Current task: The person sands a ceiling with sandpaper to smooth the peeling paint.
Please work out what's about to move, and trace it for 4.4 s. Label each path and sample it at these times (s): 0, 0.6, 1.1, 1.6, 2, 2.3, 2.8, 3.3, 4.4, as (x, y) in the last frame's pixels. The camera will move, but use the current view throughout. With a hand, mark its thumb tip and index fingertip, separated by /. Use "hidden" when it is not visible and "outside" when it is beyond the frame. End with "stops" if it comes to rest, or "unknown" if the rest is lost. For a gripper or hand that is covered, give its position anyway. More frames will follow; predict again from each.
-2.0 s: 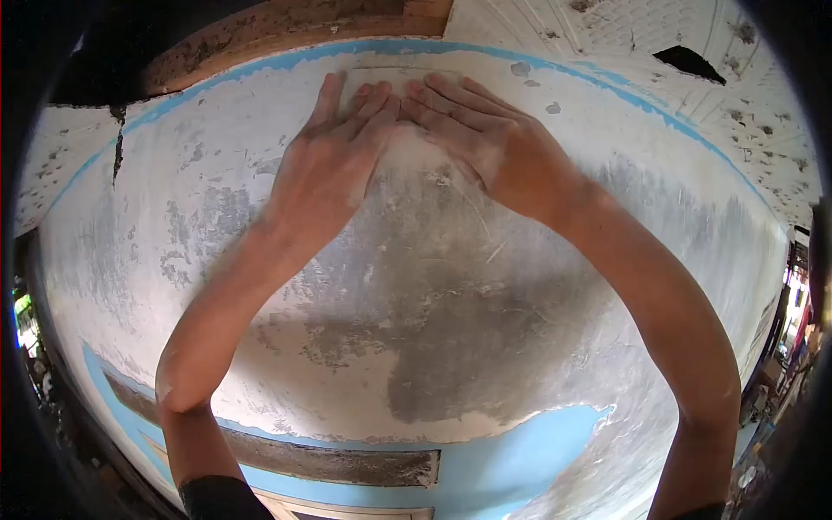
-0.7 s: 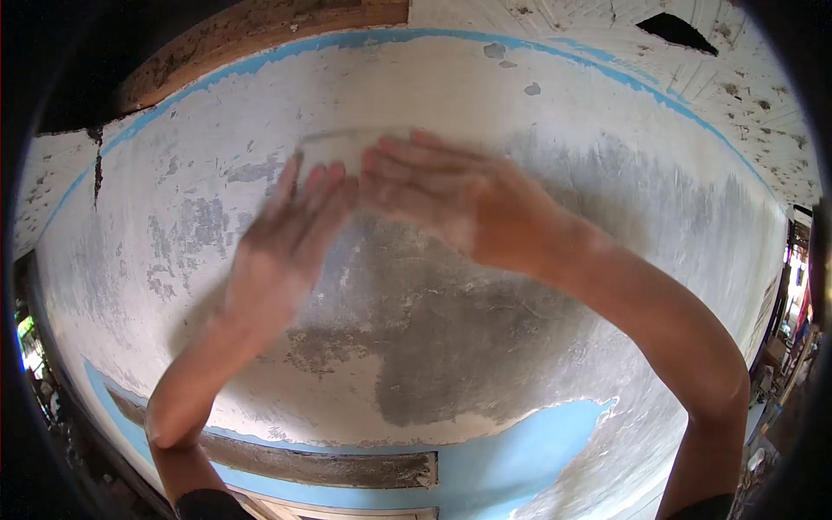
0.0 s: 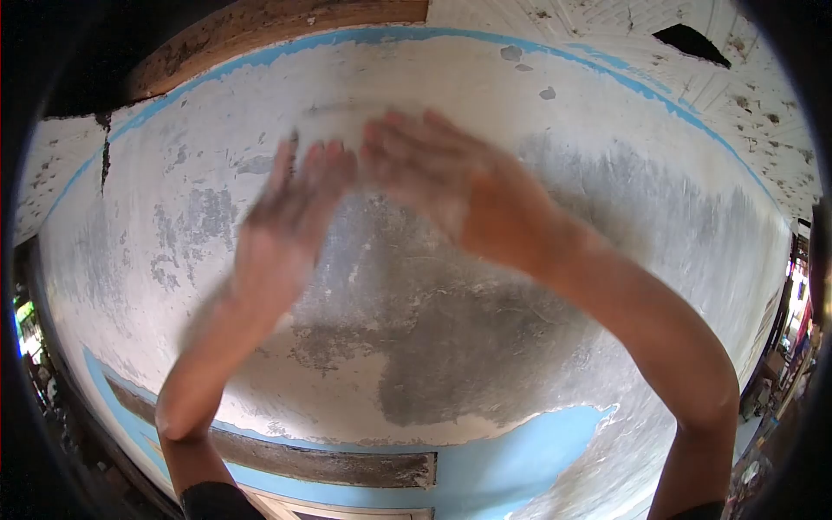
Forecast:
folded sheet of sandpaper: (354, 143) (325, 125) (321, 157) (401, 191) (435, 187) (471, 187) (488, 498) outside outside
left hand: (312, 190)/(339, 162) (296, 181)/(324, 151) (294, 212)/(318, 177) (361, 235)/(394, 192) (394, 236)/(430, 193) (432, 239)/(473, 198) outside/(486, 509) outside outside
right hand: (415, 190)/(378, 169) (380, 174)/(351, 143) (377, 218)/(347, 183) (460, 234)/(424, 191) (495, 239)/(461, 195) (515, 252)/(498, 202) (504, 519)/(511, 499) outside outside

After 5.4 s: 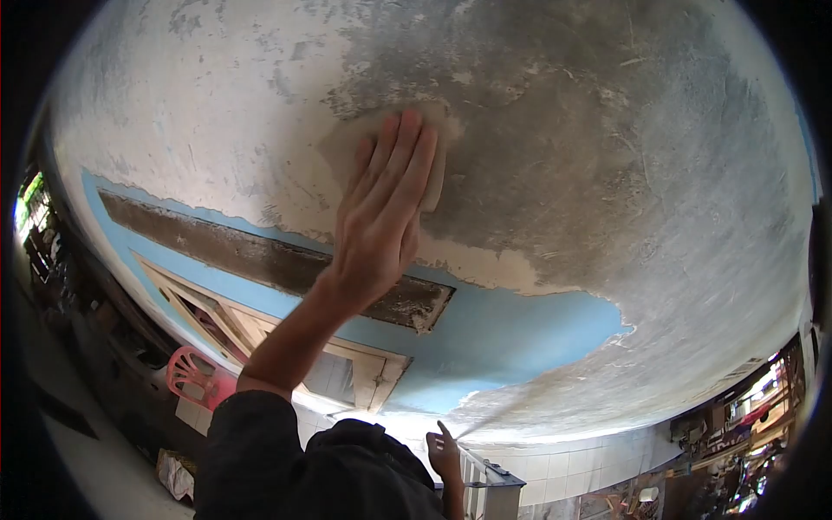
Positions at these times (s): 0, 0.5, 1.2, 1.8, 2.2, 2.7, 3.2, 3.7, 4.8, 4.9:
folded sheet of sandpaper: (397, 159) (404, 168) (405, 152) (413, 96) (408, 89) (404, 155) (395, 178) (418, 101) (404, 122) (416, 109)
left hand: (411, 185)/(428, 134) (439, 196)/(444, 149) (443, 181)/(448, 125) (461, 133)/(472, 74) (456, 118)/(460, 59) (447, 186)/(452, 130) (436, 209)/(435, 154) (461, 132)/(463, 62) (437, 159)/(432, 90) (455, 147)/(447, 77)
right hand: (428, 436)/(439, 424) (421, 446)/(433, 437) (422, 447)/(431, 441) (422, 446)/(430, 440) (422, 446)/(431, 440) (421, 447)/(429, 442) (426, 443)/(435, 440) (432, 442)/(441, 437) (427, 445)/(436, 438) (425, 445)/(434, 438)

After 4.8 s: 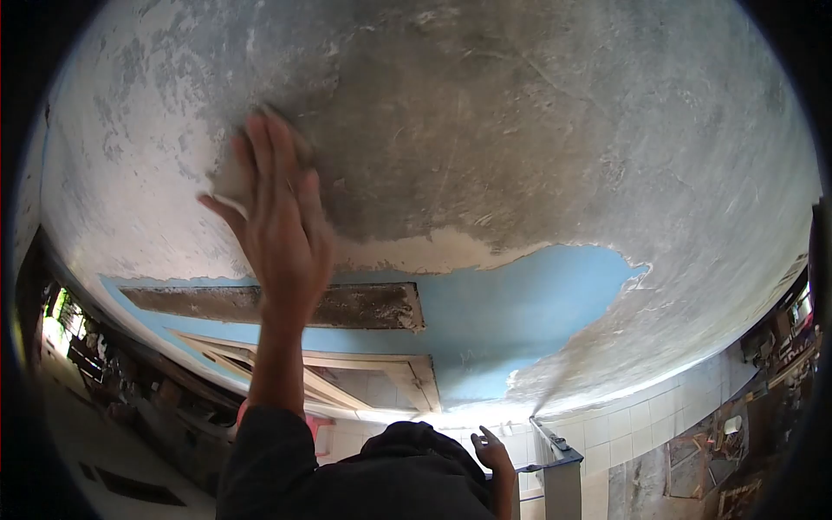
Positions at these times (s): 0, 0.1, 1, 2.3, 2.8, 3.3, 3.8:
folded sheet of sandpaper: (263, 162) (258, 150) (287, 216) (253, 169) (292, 217) (283, 177) (279, 194)
left hand: (311, 176)/(274, 122) (313, 160)/(272, 107) (335, 215)/(304, 172) (319, 171)/(288, 115) (372, 230)/(302, 178) (363, 189)/(294, 126) (352, 206)/(291, 149)

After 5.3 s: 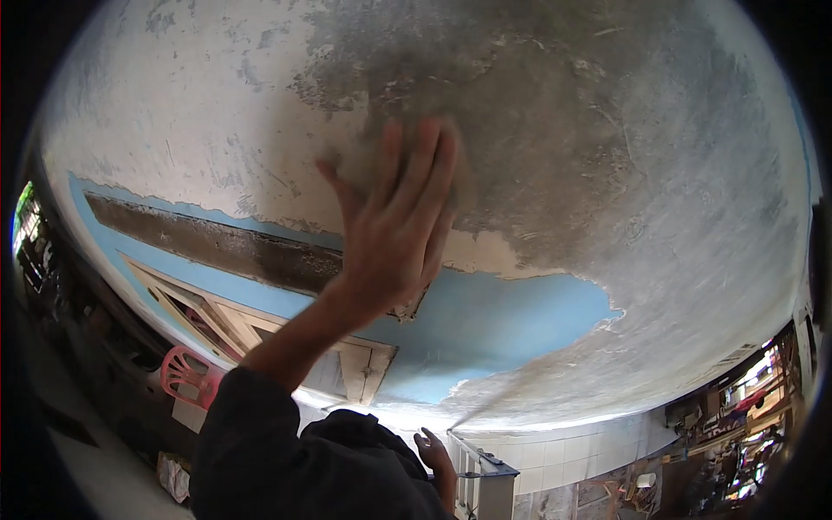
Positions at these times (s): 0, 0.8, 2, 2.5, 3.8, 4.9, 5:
folded sheet of sandpaper: (400, 169) (464, 390) (419, 141) (379, 118) (393, 176) (393, 153) (389, 89)
left hand: (449, 206)/(452, 142) (448, 386)/(450, 366) (252, 184)/(209, 129) (260, 190)/(213, 133) (250, 181)/(201, 119) stops
right hand: (414, 435)/(423, 430) (475, 394)/(471, 394) (385, 185)/(363, 133) (352, 163)/(325, 118) (367, 211)/(345, 163) (361, 191)/(347, 138) (350, 141)/(343, 81)

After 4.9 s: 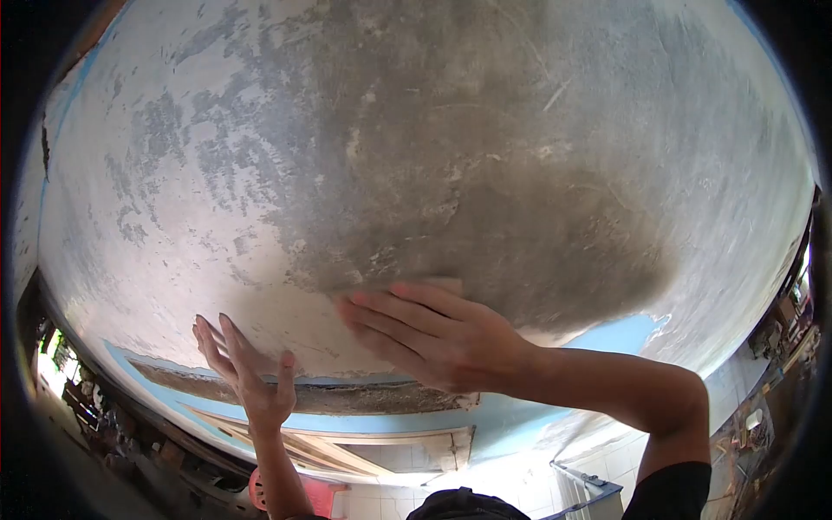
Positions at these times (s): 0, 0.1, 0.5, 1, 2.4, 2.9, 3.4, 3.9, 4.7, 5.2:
folded sheet of sandpaper: (403, 309) (373, 260) (385, 259) (394, 311) (417, 276) (425, 272) (417, 291) (411, 277) (453, 322) (518, 315)
left hand: (291, 354)/(219, 317) (293, 351)/(223, 318) (289, 350)/(219, 318) (339, 367)/(271, 311) (357, 360)/(283, 290) (350, 358)/(287, 289) (349, 357)/(289, 290) unknown
right hand: (390, 351)/(358, 314) (362, 323)/(329, 273) (370, 314)/(330, 271) (382, 346)/(349, 302) (412, 298)/(374, 264) (409, 306)/(362, 282) (408, 309)/(366, 289) (390, 313)/(354, 282) (434, 350)/(410, 324) (490, 331)/(482, 307)

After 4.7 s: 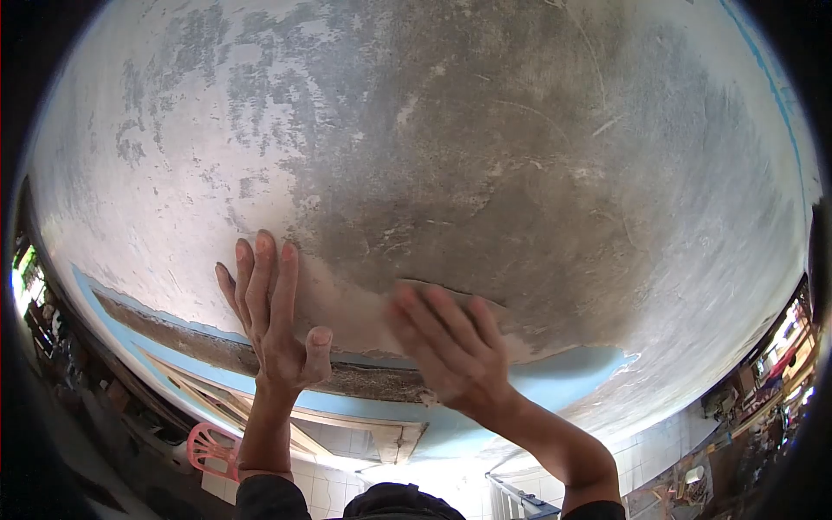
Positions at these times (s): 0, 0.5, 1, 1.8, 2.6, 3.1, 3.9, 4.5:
folded sheet of sandpaper: (445, 316) (506, 322) (457, 342) (474, 361) (483, 364) (496, 383) (473, 425) (487, 417)
left hand: (323, 330)/(283, 248) (337, 332)/(282, 243) (361, 330)/(308, 249) (391, 363)/(341, 296) (382, 365)/(332, 303) (411, 403)/(371, 347) (459, 422)/(462, 402) (466, 429)/(490, 412)
right hand: (419, 340)/(401, 309) (476, 332)/(473, 307) (440, 362)/(432, 337) (452, 374)/(453, 353) (456, 370)/(469, 349) (487, 410)/(504, 388) (490, 451)/(528, 426) (492, 428)/(533, 401)

